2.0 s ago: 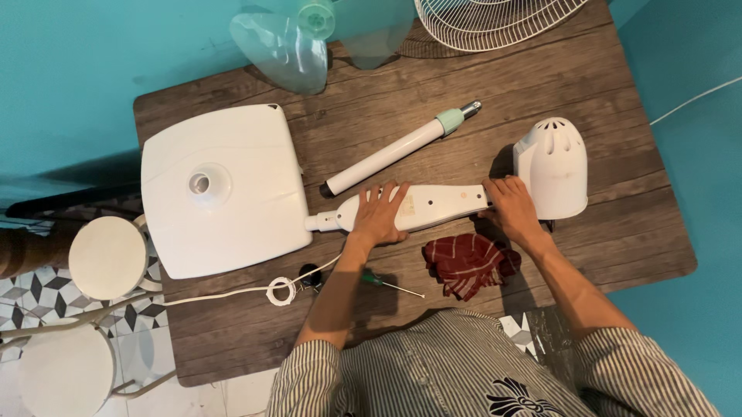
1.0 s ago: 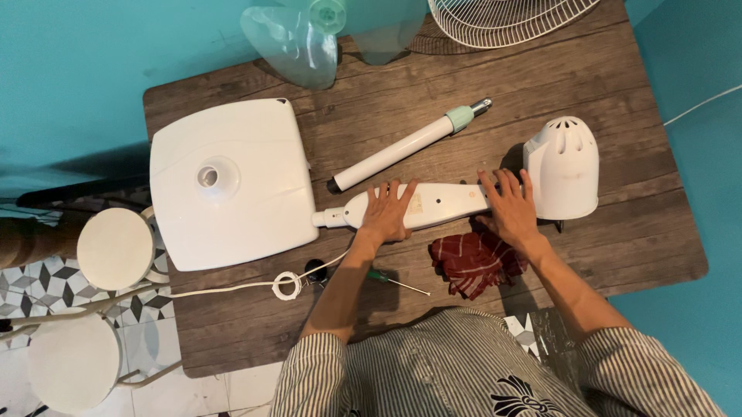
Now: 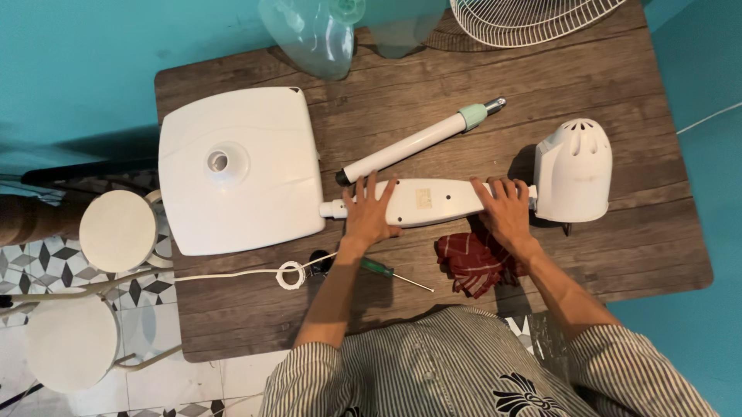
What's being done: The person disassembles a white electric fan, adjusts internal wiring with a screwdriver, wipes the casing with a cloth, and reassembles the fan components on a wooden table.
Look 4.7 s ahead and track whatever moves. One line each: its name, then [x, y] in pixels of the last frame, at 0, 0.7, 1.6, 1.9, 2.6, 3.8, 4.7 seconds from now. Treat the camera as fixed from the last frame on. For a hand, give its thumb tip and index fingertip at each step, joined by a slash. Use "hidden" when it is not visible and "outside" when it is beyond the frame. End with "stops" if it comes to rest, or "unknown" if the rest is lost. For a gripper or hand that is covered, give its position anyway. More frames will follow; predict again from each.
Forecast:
left hand: [401, 238]/[394, 179] [384, 230]/[380, 180] [386, 233]/[379, 181] [389, 236]/[379, 182] [318, 250]/[315, 252] [327, 269]/[323, 266] [400, 228]/[399, 219]
right hand: [483, 213]/[474, 177] [483, 212]/[474, 179] [433, 226]/[423, 178] [433, 225]/[422, 178] [431, 224]/[423, 176] [433, 224]/[426, 176] [432, 225]/[430, 177]

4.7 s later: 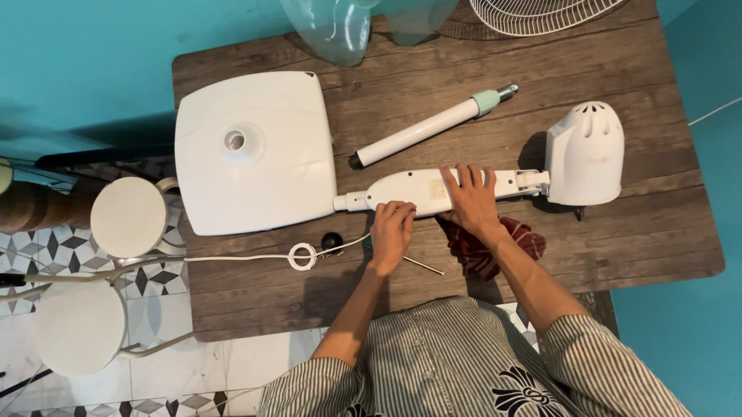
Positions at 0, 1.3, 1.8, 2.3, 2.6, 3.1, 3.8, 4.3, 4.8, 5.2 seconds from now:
green-handled screwdriver: [408, 259] [408, 259] [408, 259] [408, 259] [408, 259] [408, 259] [393, 257] [444, 251] [436, 205] [432, 203]
left hand: [414, 214]/[413, 206] [413, 216]/[413, 208] [414, 217]/[413, 208] [415, 230]/[405, 170] [408, 228]/[403, 169] [403, 225]/[401, 173] [405, 227]/[402, 175] [404, 230]/[401, 176] [402, 227]/[403, 175] [398, 219]/[404, 172]
right hand: [445, 214]/[445, 165] [444, 216]/[444, 166] [444, 216]/[444, 166] [444, 215]/[443, 167] [443, 215]/[443, 167] [442, 221]/[438, 179] [395, 263]/[397, 252] [442, 266]/[446, 246] [433, 212]/[439, 190] [426, 213]/[428, 192]

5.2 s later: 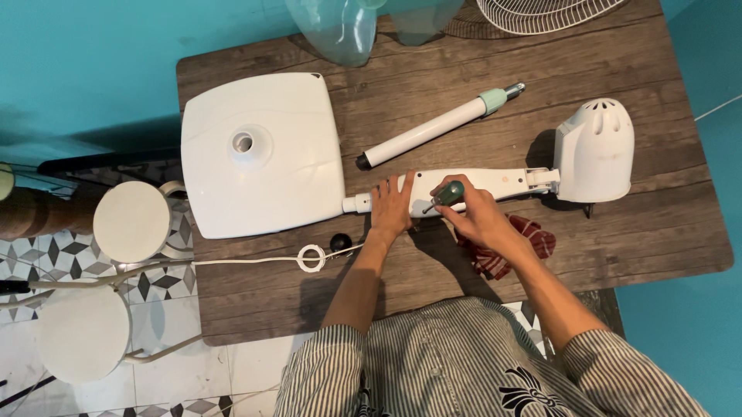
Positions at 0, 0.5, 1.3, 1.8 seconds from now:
green-handled screwdriver: [444, 198] [433, 201] [431, 206] [426, 208]
right hand: [438, 208]/[440, 188] [432, 214]/[428, 193] [423, 217]/[427, 192] [426, 213]/[409, 190]

